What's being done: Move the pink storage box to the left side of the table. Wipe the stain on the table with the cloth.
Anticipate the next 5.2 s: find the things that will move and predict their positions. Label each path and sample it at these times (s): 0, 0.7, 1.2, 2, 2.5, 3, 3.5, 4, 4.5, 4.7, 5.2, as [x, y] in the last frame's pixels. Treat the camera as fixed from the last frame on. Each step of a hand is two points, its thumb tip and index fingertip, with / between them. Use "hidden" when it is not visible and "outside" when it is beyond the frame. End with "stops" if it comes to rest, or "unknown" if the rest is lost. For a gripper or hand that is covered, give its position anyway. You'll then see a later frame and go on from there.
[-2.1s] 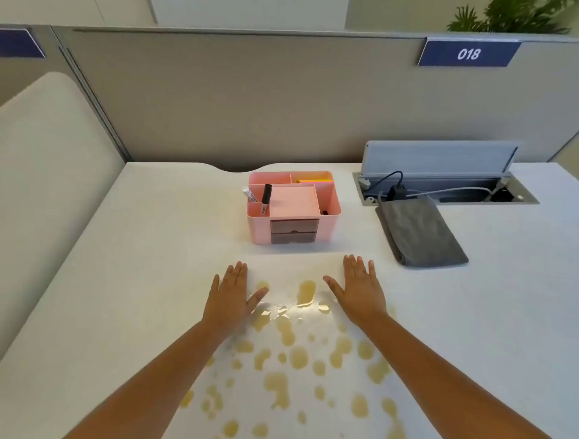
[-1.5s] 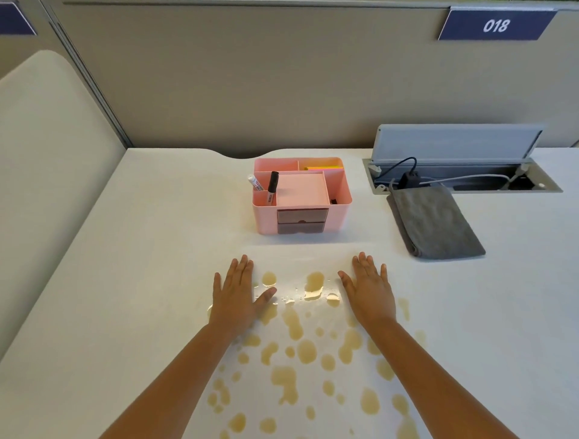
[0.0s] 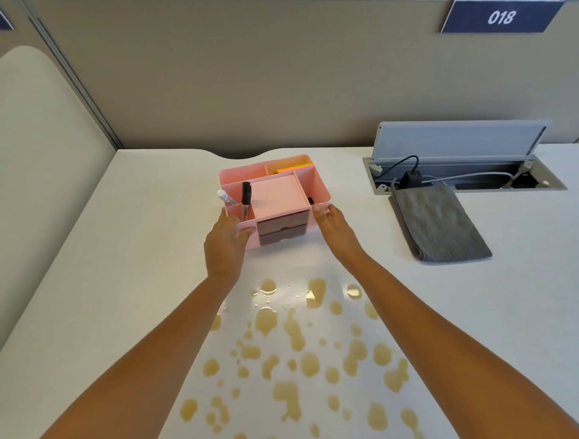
pink storage box: [276, 200] [140, 220] [148, 216] stops
gray folded cloth: [441, 224] [441, 224] [441, 224] [441, 224] [437, 225] [432, 210] [382, 270] [343, 258] [234, 278] [234, 285] [381, 281]
left hand: [252, 227]/[243, 219] [141, 260]/[129, 255] [152, 253]/[134, 243] [229, 286]/[208, 259] [172, 324]/[161, 302] [159, 331]/[153, 307] [159, 332]/[156, 310] [158, 332]/[162, 315] stops
right hand: [316, 204]/[320, 201] [296, 240]/[303, 228] [372, 240]/[395, 223] [406, 256]/[414, 232] [462, 245]/[483, 245] [430, 193]/[437, 162] [383, 240]/[396, 233] [322, 251]/[350, 230] [200, 289]/[212, 253] [203, 304]/[208, 267] [355, 285]/[361, 254]

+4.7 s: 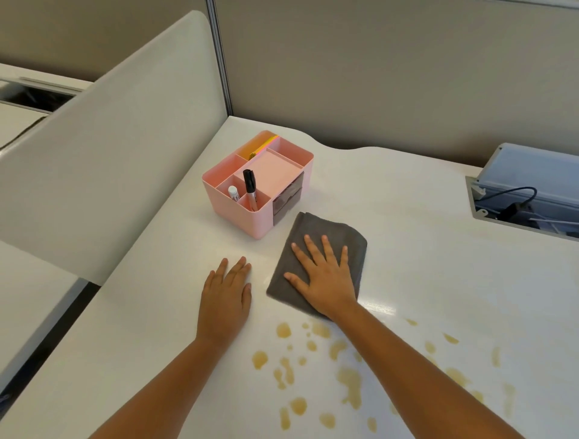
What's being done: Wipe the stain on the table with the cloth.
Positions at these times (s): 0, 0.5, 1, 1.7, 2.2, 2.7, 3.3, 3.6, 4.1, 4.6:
gray folded cloth: [318, 264] [470, 308] [466, 341] [320, 328] [468, 371] [481, 425] [313, 349] [307, 377] outside outside
right hand: [287, 272]/[295, 241] [438, 302]/[449, 273] [424, 317]/[450, 296] [279, 339]/[297, 295] [424, 365]/[441, 324] [426, 404]/[445, 365] [258, 346]/[285, 302] [254, 403]/[269, 353] [449, 430]/[456, 377] outside/[381, 437]

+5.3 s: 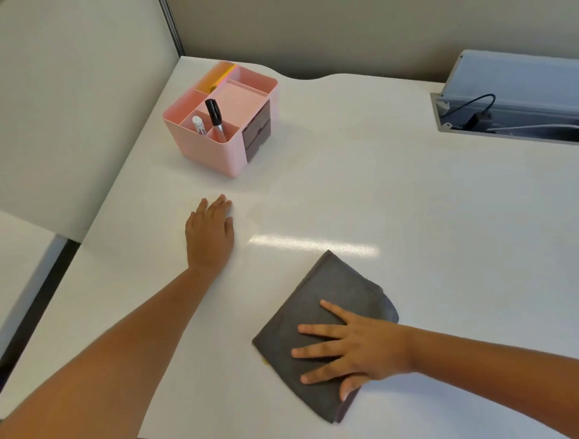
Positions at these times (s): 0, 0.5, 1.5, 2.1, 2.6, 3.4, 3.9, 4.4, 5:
gray folded cloth: [324, 333] [275, 308] [486, 190] [381, 208] [396, 225] [369, 279] [393, 302] [394, 295] [295, 209]
left hand: [224, 220]/[225, 203] [226, 219]/[227, 203] [231, 215]/[221, 197] [232, 215]/[221, 197] [232, 214]/[221, 198] [239, 213]/[222, 199] [238, 213]/[222, 200] [236, 210]/[222, 198] [229, 211]/[222, 197]
right hand: [335, 385]/[304, 366] [257, 348]/[230, 326] [443, 173]/[451, 157] [334, 198]/[345, 176] [354, 226]/[356, 200] [320, 281]/[331, 259] [355, 322]/[350, 287] [351, 307]/[350, 278] [263, 221]/[253, 200]

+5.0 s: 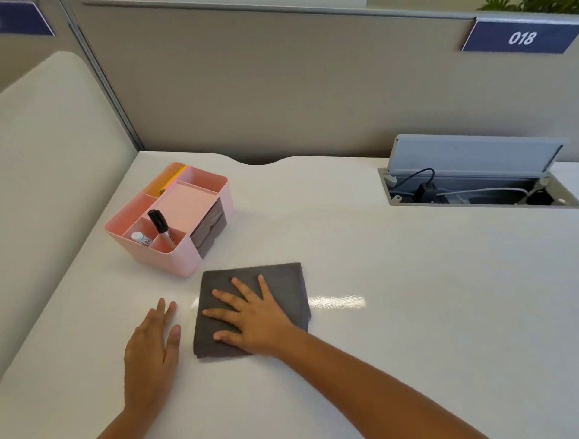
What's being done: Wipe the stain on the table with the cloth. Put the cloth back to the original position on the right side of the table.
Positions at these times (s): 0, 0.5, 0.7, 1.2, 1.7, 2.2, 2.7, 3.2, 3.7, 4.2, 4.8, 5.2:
gray folded cloth: [252, 309] [274, 274] [233, 331] [270, 380] [458, 347] [327, 422] [324, 427] [334, 429] [371, 370] [448, 233] [456, 249] [462, 242]
left hand: [176, 325]/[172, 304] [180, 325]/[172, 303] [184, 325]/[169, 302] [180, 326]/[171, 305] [180, 327]/[171, 306] [180, 326]/[170, 308] [230, 386]/[222, 364] [289, 421]/[257, 408] [290, 380]/[272, 368] [307, 393]/[301, 376] [295, 394]/[305, 383] [292, 398]/[302, 384]
right hand: [216, 330]/[206, 304] [230, 278]/[238, 251] [181, 358]/[184, 317] [236, 425]/[231, 388] [407, 335]/[418, 303] [262, 431]/[285, 392] [340, 373]/[354, 343] [342, 391]/[355, 399] [376, 328]/[357, 316] [467, 213]/[463, 198] [413, 244]/[420, 225] [422, 239]/[432, 221]

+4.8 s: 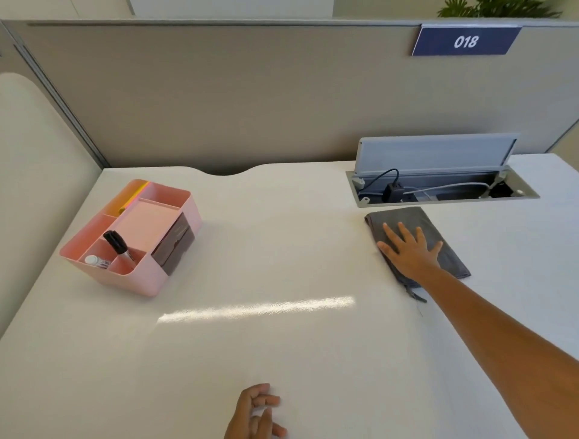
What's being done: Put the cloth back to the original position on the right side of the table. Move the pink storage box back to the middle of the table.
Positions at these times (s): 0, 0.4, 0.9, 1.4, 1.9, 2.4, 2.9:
pink storage box: [134, 236] [134, 236] [134, 236] [138, 237] [213, 222] [260, 229] [265, 232]
left hand: [266, 407]/[274, 395] [263, 411]/[272, 397] [149, 287]/[126, 296] [131, 257]/[116, 264] [182, 253]/[185, 242] [214, 251]/[219, 237] [214, 243]/[221, 232]
right hand: [380, 245]/[386, 225] [389, 239]/[399, 220] [379, 248]/[386, 227] [376, 251]/[380, 226] [298, 225]/[307, 208] [309, 227]/[304, 219] [310, 233]/[306, 226]

